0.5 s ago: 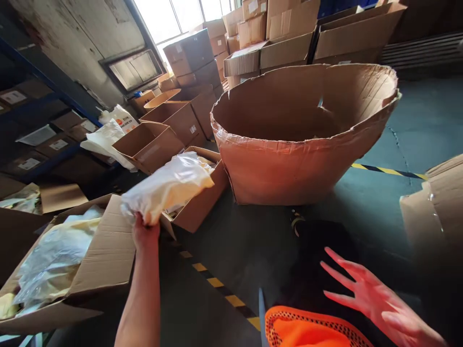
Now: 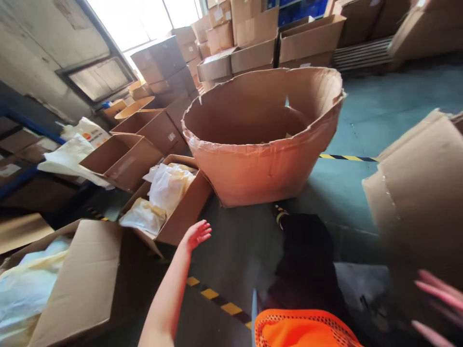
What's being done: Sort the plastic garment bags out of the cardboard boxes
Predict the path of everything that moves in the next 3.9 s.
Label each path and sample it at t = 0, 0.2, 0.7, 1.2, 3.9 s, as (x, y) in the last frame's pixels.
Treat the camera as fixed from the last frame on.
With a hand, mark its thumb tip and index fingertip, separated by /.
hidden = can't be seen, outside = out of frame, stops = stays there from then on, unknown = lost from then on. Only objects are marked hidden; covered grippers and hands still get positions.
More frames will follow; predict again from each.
left hand: (204, 222)/(206, 222) (243, 242)/(241, 239) (422, 269)/(427, 257) outside (398, 287)/(380, 274)

